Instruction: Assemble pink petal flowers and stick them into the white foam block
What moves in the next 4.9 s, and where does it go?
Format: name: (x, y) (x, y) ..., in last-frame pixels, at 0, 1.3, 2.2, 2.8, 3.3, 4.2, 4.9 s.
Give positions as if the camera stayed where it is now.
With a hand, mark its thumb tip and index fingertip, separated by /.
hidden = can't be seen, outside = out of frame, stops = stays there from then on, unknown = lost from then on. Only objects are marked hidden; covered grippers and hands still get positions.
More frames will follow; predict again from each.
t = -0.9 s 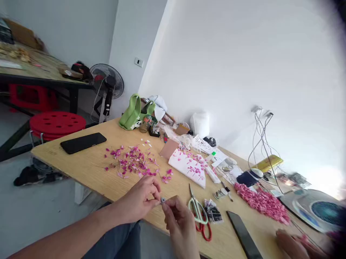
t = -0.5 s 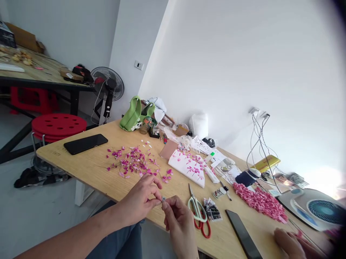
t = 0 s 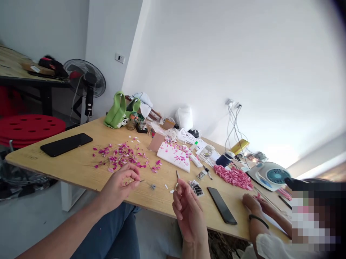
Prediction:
pink petal flower on a wire stem: (130, 183) (136, 205) (135, 203) hidden hidden (141, 184) (141, 184)
left hand: (140, 180)/(140, 185) (148, 189)/(146, 194) (147, 187)/(145, 192) (144, 184)/(146, 188) (145, 180)/(148, 180) (169, 197)/(172, 203) (167, 202)/(168, 209)
right hand: (188, 187)/(180, 181) (191, 214)/(194, 213) (188, 206)/(192, 208) (183, 204)/(188, 203) (183, 203)/(183, 203) (175, 203)/(179, 201) (178, 210)/(180, 206)

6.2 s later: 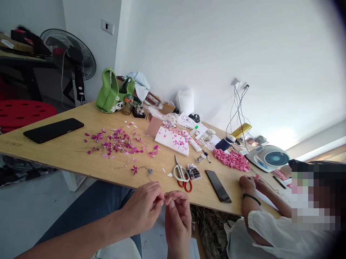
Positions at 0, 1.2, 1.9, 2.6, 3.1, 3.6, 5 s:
pink petal flower on a wire stem: (135, 170) (135, 170) (135, 170) (135, 170) (135, 170) (143, 163) (136, 168)
left hand: (158, 200)/(162, 206) (163, 194)/(160, 200) (163, 192)/(159, 196) (163, 194)/(160, 198) (147, 184)/(151, 182) (146, 163)/(144, 165) (143, 166)/(145, 170)
right hand: (173, 202)/(173, 199) (162, 198)/(163, 195) (166, 199)/(161, 202) (168, 196)/(163, 207) (166, 194)/(171, 189) (165, 180)/(163, 179) (154, 167)/(153, 170)

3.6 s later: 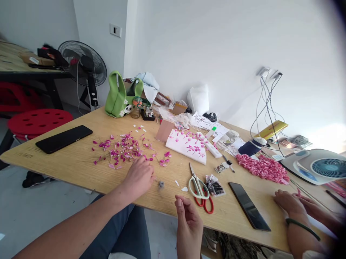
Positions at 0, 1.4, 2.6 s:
pink petal flower on a wire stem: (152, 176) (144, 183) (141, 180)
left hand: (155, 176)/(153, 179) (151, 181)/(154, 187) (150, 177)/(149, 181)
right hand: (179, 202)/(176, 199) (165, 183)/(163, 186) (194, 187)/(197, 189)

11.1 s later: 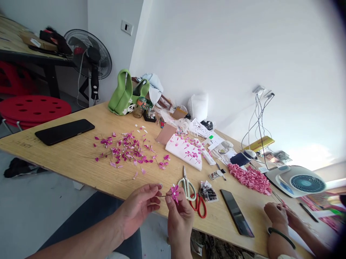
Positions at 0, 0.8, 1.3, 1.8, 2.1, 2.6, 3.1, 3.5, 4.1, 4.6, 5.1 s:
pink petal flower on a wire stem: (175, 193) (167, 194) (166, 197) (160, 192) (160, 198) (154, 199) (152, 198) (153, 189) (164, 195) (173, 190) (180, 179)
left hand: (159, 189)/(162, 189) (162, 198)/(162, 202) (163, 200)/(162, 202) (157, 197)/(156, 199) (156, 201)/(157, 200) (153, 198)/(152, 200) (153, 198)/(153, 199) (153, 193)/(158, 188) (167, 197)/(166, 193) (177, 192)/(175, 190) (182, 179)/(181, 177)
right hand: (167, 198)/(167, 199) (162, 200)/(160, 202) (162, 203)/(162, 204) (173, 202)/(164, 204) (167, 204)/(162, 209) (161, 204)/(154, 211) (162, 198)/(156, 204) (153, 201)/(151, 201) (162, 200)/(157, 199) (171, 197)/(167, 191) (176, 185)/(174, 180)

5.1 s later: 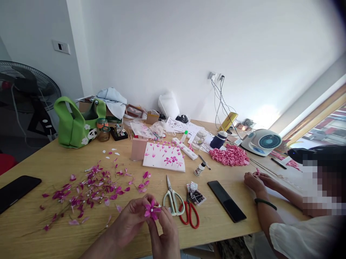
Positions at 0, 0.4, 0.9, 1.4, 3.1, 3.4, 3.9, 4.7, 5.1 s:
pink petal flower on a wire stem: (152, 210) (171, 194) (171, 188) (167, 183) (191, 162) (191, 165) stops
left hand: (151, 212)/(151, 209) (162, 200)/(163, 196) (163, 192)/(163, 195) (157, 186)/(158, 188) (153, 184)/(156, 190) (154, 186)/(156, 193) stops
right hand: (151, 217)/(147, 213) (163, 198)/(161, 201) (164, 192)/(162, 194) (159, 189)/(160, 191) (190, 158)/(192, 158) (187, 161)/(190, 162) (186, 163)/(188, 164) stops

